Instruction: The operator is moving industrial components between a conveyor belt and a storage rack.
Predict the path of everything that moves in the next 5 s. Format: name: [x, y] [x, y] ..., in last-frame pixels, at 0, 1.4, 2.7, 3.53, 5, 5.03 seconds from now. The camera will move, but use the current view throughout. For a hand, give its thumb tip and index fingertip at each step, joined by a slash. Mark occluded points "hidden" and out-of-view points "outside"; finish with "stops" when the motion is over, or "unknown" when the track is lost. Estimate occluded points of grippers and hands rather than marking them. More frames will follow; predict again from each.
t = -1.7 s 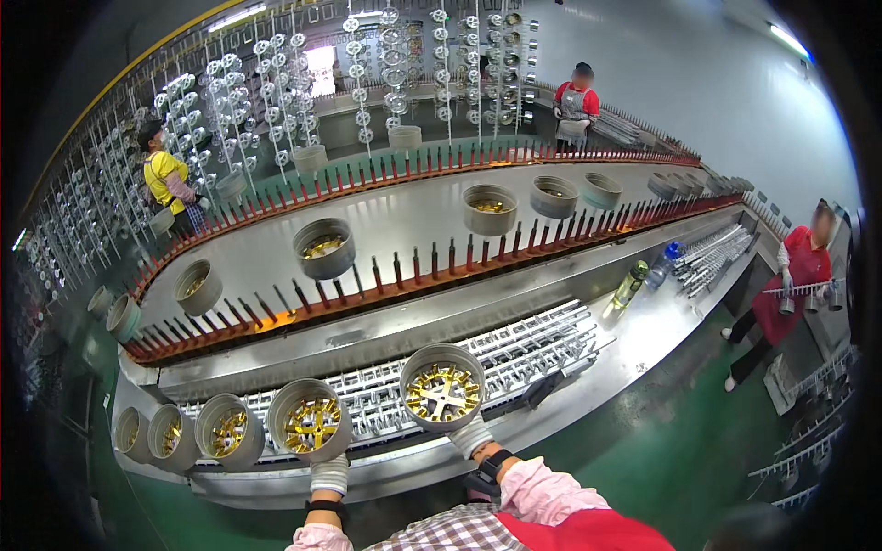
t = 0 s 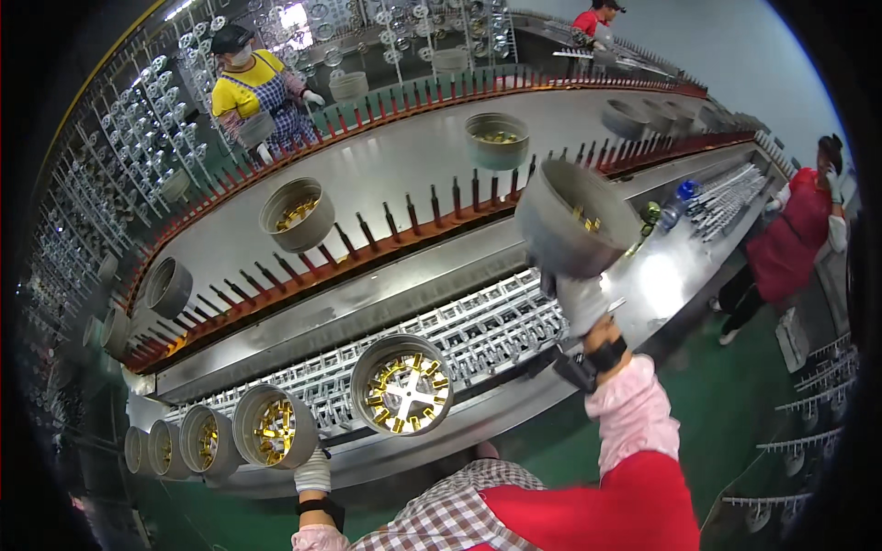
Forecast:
gray wheel with gold spokes: [168, 449] [187, 441] hidden hidden hidden hidden
gray wheel with gold spokes: [208, 441] [248, 407] [166, 550] hidden hidden hidden
gray wheel with gold spokes: [274, 428] [303, 422] outside hidden hidden hidden
gray wheel with gold spokes: [402, 386] [478, 345] hidden hidden hidden hidden
gray wheel with gold spokes: [576, 220] [604, 291] hidden hidden hidden hidden
long white pegged rack bar: [335, 435] [421, 376] hidden hidden hidden hidden

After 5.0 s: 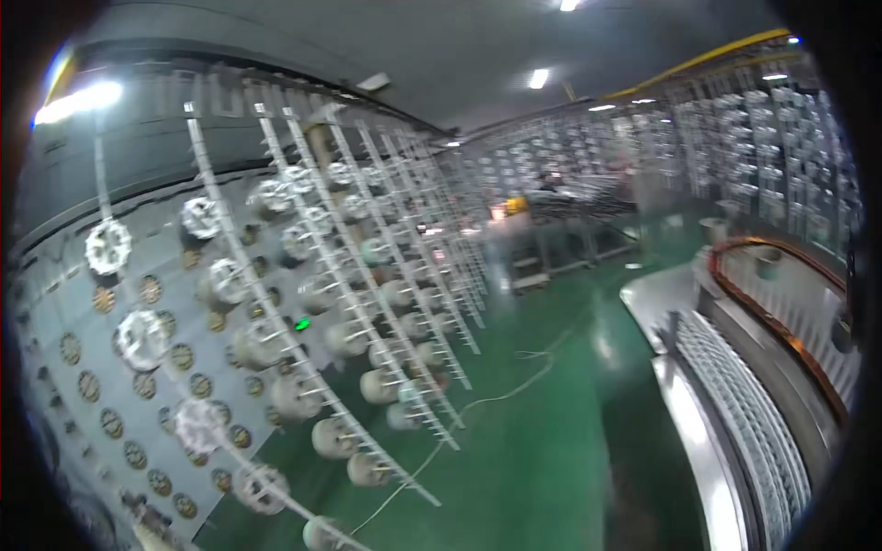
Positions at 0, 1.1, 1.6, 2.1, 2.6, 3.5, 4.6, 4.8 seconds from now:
long white pegged rack bar: [127, 496] [651, 330] [732, 357] [779, 417] [779, 388] [762, 381] [767, 349] [747, 358]
gray wheel with gold spokes: hidden [836, 325] [836, 325] [836, 325] [836, 325] [836, 325] [752, 256] [717, 238]
left hand: [154, 547]/[153, 537] [672, 340]/[715, 359] [730, 343]/[745, 359] [772, 416]/[784, 431] [776, 393]/[784, 415] [751, 362]/[748, 390] [747, 245]/[740, 241] [724, 235]/[728, 239]
right hand: outside [652, 550]/[658, 539] unknown

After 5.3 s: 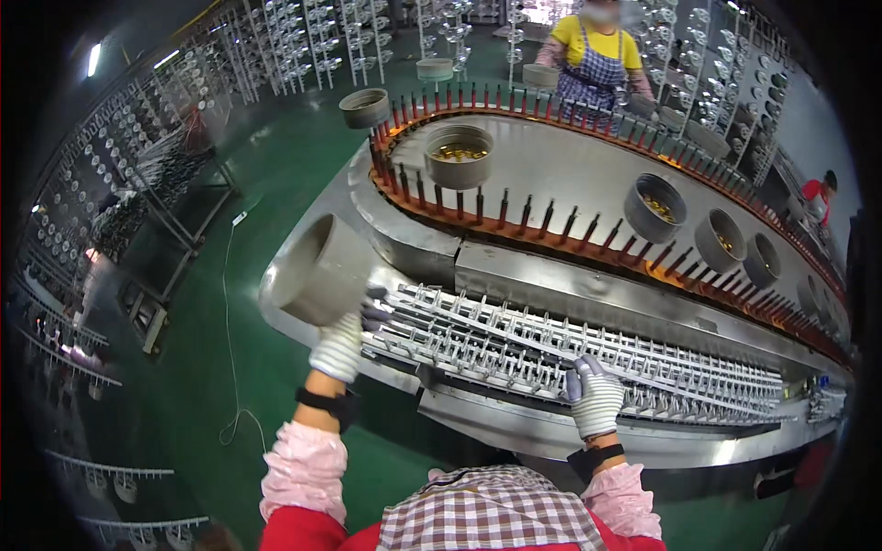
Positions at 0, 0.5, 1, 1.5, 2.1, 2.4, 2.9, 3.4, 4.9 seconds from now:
long white pegged rack bar: [551, 350] [565, 369] [579, 378] [579, 382] [567, 391] [550, 377] [636, 403] [612, 388] [641, 412]
gray wheel with gold spokes: [322, 271] [481, 351] [472, 366] [483, 374] [475, 358] [478, 351] [474, 348] [443, 359] [476, 330]
gray wheel with gold spokes: [721, 240] [721, 240] [721, 240] [630, 194] [637, 382] [604, 381] [592, 386] [564, 393] [601, 375]
gray wheel with gold spokes: hidden hidden hidden hidden [804, 295] [804, 295] [804, 295] [804, 295] [719, 405]
left hand: [359, 292]/[369, 289] [482, 391]/[487, 375] [484, 379]/[492, 363] [482, 389]/[486, 373] [486, 387]/[492, 377] [488, 394]/[490, 379] [486, 394]/[488, 376] [486, 388]/[482, 371] [513, 387]/[502, 386]
right hand: [571, 377]/[579, 365] [575, 383]/[581, 376] [632, 263]/[642, 255] [605, 252]/[612, 223] [606, 407]/[613, 389] [585, 401]/[591, 386] [587, 418]/[587, 409] [735, 310]/[743, 305] [641, 411]/[649, 391]

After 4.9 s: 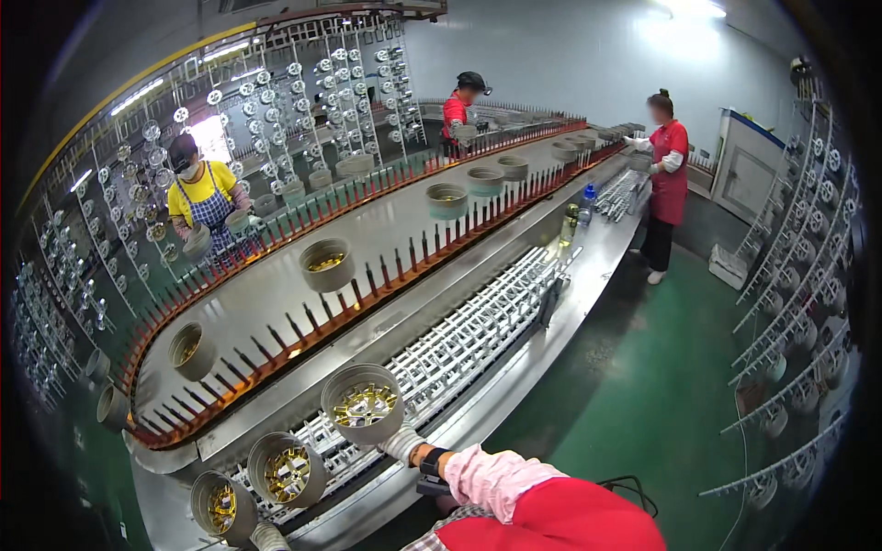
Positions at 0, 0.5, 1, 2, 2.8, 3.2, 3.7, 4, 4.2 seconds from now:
long white pegged rack bar: [402, 438] [425, 401] [449, 380] [469, 369] [453, 367] [457, 364] [440, 381] [432, 385] [472, 373]
gray wheel with gold spokes: [222, 507] [240, 498] [261, 496] [317, 442] [303, 455] [299, 450] [298, 454] [313, 441] [319, 446]
gray wheel with gold spokes: [287, 471] [308, 459] [322, 466] [373, 415] [359, 422] [356, 418] [351, 423] [361, 418] [365, 424]
gray wheel with gold spokes: [362, 404] [388, 394] [403, 401] [438, 360] [443, 348] [442, 346] [431, 356] [431, 360] [420, 383]
greenish-gray wheel with gold spokes: [485, 182] [485, 182] [485, 182] [466, 183] [503, 292] [507, 287] [498, 301] [483, 323] [468, 351]
left hand: [271, 523]/[270, 527] [384, 486]/[380, 481] [418, 440]/[406, 434] [444, 406]/[439, 407] [436, 390]/[427, 385] [439, 394]/[431, 387] [428, 398]/[419, 391] [430, 402]/[422, 396] [436, 420]/[433, 425]
right hand: [375, 450]/[371, 428] [402, 436]/[389, 425] [464, 261]/[458, 258] [446, 217]/[443, 219] [476, 344]/[468, 335] [481, 344]/[473, 336] [480, 358]/[470, 352] [527, 302]/[514, 304] [517, 220]/[513, 218]

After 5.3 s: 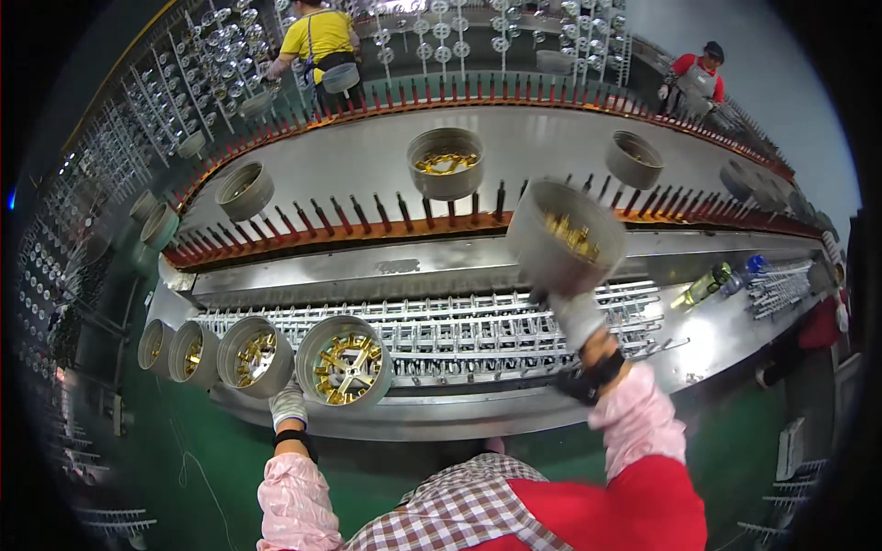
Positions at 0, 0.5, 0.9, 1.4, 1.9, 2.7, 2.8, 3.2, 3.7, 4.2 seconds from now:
long white pegged rack bar: [400, 382] [408, 361] [424, 357] [417, 366] [407, 365] [466, 362] [462, 376] [458, 366] [478, 356] [477, 354]
gray wheel with gold spokes: [156, 347] [141, 360] [158, 349] [153, 376] [229, 357] [320, 320] [322, 345] [363, 346] [321, 366] [323, 362]
gray wheel with gold spokes: [194, 354] [185, 359] [203, 347] [201, 368] [258, 358] [330, 331] [329, 354] [356, 349] [335, 359] [337, 356]
gray wheel with gold spokes: [255, 357] [251, 344] [272, 333] [268, 346] [296, 352] [358, 339] [356, 358] [364, 351] stops
greenish-gray wheel with gold spokes: [343, 362] [343, 339] [363, 328] [354, 341] [351, 354] [406, 351] [401, 368] [403, 355] [419, 342] [417, 340]
gray wheel with gold spokes: [565, 238] [507, 354] [518, 359] [523, 355] [510, 357] [548, 356] [545, 365] [543, 348] [557, 338] [548, 338]
gray wheel with gold spokes: hidden [760, 195] [760, 195] [760, 195] [760, 195] [726, 193] [716, 183] [732, 274] [688, 321] hidden
left hand: [300, 383]/[296, 380] [287, 379]/[284, 373] [310, 371]/[303, 371] [407, 392]/[386, 377] [436, 372]/[417, 363] [478, 361]/[467, 367] [479, 368]/[469, 367] [480, 357]/[479, 352] [489, 355]/[479, 352] [489, 353]/[475, 357]
right hand: [557, 291]/[549, 272] [494, 364]/[492, 344] [505, 365]/[505, 344] [499, 370]/[495, 350] [680, 267]/[679, 254] [704, 209]/[703, 207] [704, 204]/[703, 202] [698, 300]/[699, 290] [657, 353]/[660, 342] unknown

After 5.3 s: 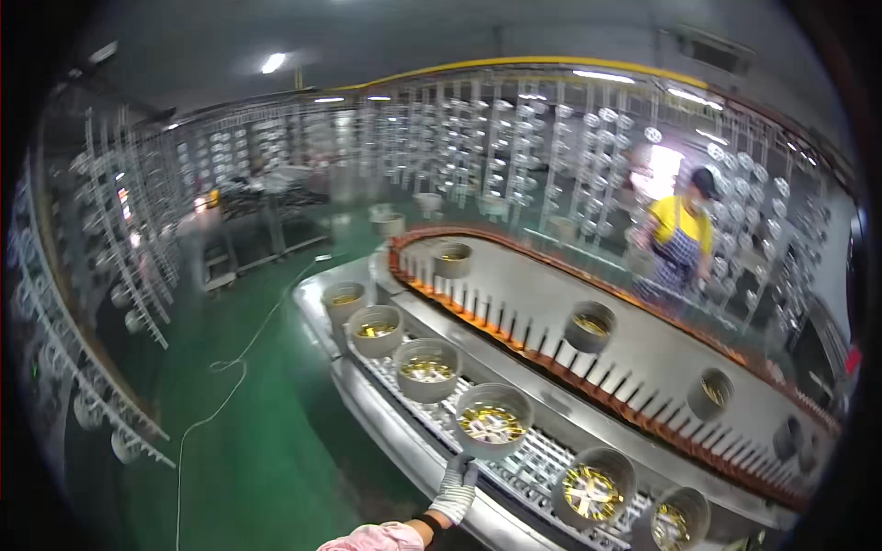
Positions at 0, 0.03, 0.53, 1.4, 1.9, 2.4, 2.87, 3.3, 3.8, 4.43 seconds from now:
long white pegged rack bar: [531, 482] [536, 485] [422, 429] [125, 491] hidden hidden hidden hidden hidden hidden
gray wheel with gold spokes: [345, 299] [337, 302] [304, 285] hidden hidden hidden hidden hidden hidden hidden
gray wheel with gold spokes: [375, 331] [369, 333] [342, 320] [53, 408] hidden hidden hidden hidden hidden hidden
gray wheel with gold spokes: [427, 369] [423, 369] [408, 369] [166, 502] hidden hidden hidden hidden hidden hidden
greenish-gray wheel with gold spokes: [493, 420] [492, 419] [484, 440] outside hidden hidden hidden hidden hidden hidden
gray wheel with gold spokes: [594, 488] [600, 486] [548, 521] outside outside hidden hidden hidden hidden hidden
gray wheel with gold spokes: [673, 522] [681, 516] hidden hidden outside hidden hidden hidden hidden hidden
left hand: [475, 465]/[473, 457] [463, 464]/[463, 456] [389, 404]/[403, 407] outside unknown

